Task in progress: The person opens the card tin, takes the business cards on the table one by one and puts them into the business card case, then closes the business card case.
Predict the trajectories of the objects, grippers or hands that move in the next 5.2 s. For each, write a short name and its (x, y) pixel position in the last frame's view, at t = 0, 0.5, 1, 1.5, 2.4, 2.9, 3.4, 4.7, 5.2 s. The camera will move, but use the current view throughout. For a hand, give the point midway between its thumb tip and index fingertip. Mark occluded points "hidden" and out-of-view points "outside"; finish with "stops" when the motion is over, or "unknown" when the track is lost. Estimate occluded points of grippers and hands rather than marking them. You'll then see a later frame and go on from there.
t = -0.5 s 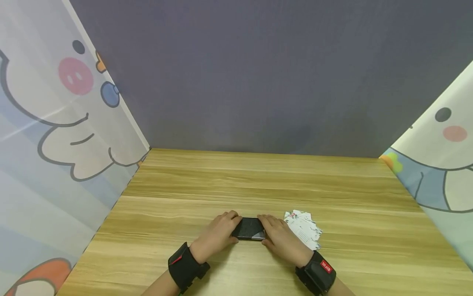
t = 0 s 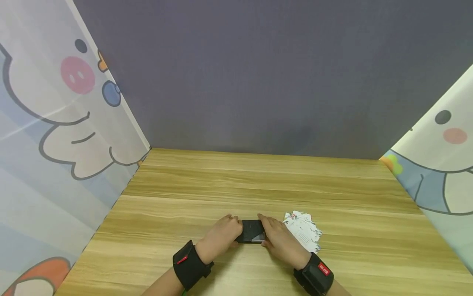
white business card with faint print: hidden hidden hidden hidden (300, 232) (298, 232) (297, 232) (271, 210) (255, 208)
left hand: (236, 243) (236, 242) (239, 218) (238, 206) (238, 205) (234, 223) unknown
right hand: (260, 233) (261, 234) (264, 230) (277, 223) (299, 236) (300, 242) (303, 232) (275, 208) (258, 204)

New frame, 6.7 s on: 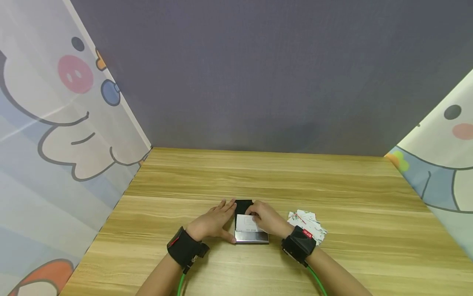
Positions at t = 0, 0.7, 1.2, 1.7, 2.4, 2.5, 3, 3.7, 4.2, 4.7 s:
right hand: (249, 221) (251, 228) (250, 226) (258, 221) (286, 220) (290, 221) (297, 232) (298, 231) (297, 228) (294, 222)

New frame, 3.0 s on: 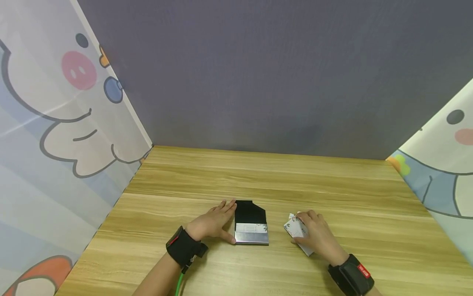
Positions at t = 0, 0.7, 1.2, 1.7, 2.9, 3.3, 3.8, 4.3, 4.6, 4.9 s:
white business card with dark corner pattern: (299, 229) (298, 229) (297, 227) (295, 224) (262, 210) (255, 210) (250, 213) (250, 219) (250, 223) (250, 225)
right hand: (297, 233) (299, 233) (297, 229) (294, 223) (265, 207) (257, 207) (251, 210) (251, 215) (251, 219) (251, 224)

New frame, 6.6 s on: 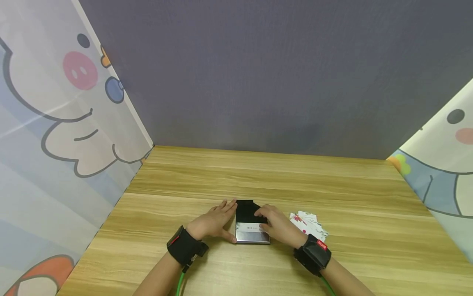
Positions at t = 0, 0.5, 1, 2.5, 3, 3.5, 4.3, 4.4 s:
white business card with red flowers: (304, 226) (301, 227) (299, 229) (303, 230) (303, 229) (297, 223) (283, 212) (280, 211)
right hand: (257, 225) (273, 223) (291, 225) (299, 228) (300, 224) (296, 220) (284, 207) (280, 207)

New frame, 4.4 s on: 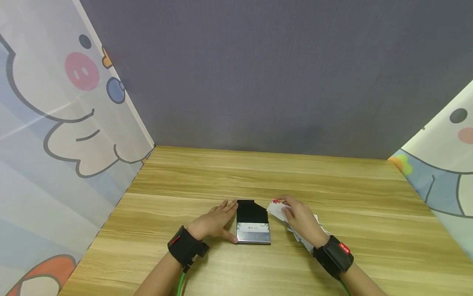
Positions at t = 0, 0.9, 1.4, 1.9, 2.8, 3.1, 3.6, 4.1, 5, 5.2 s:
white business card with red flowers: (281, 211) (261, 209) (253, 212) (253, 216) (253, 223) (252, 225) stops
right hand: (281, 207) (261, 207) (251, 210) (249, 214) (249, 222) (249, 226) (249, 231) (250, 230) (268, 223) (274, 223)

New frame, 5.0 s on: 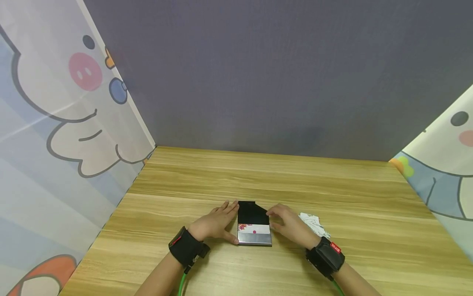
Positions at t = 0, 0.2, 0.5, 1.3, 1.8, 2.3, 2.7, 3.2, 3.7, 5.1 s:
white business card with green pattern: hidden hidden hidden (302, 230) (302, 230) (302, 230) (302, 230) (301, 229) (293, 221) (258, 211)
right hand: (269, 224) (275, 224) (286, 225) (298, 233) (298, 232) (298, 231) (298, 228) (297, 223) (290, 219) (256, 207)

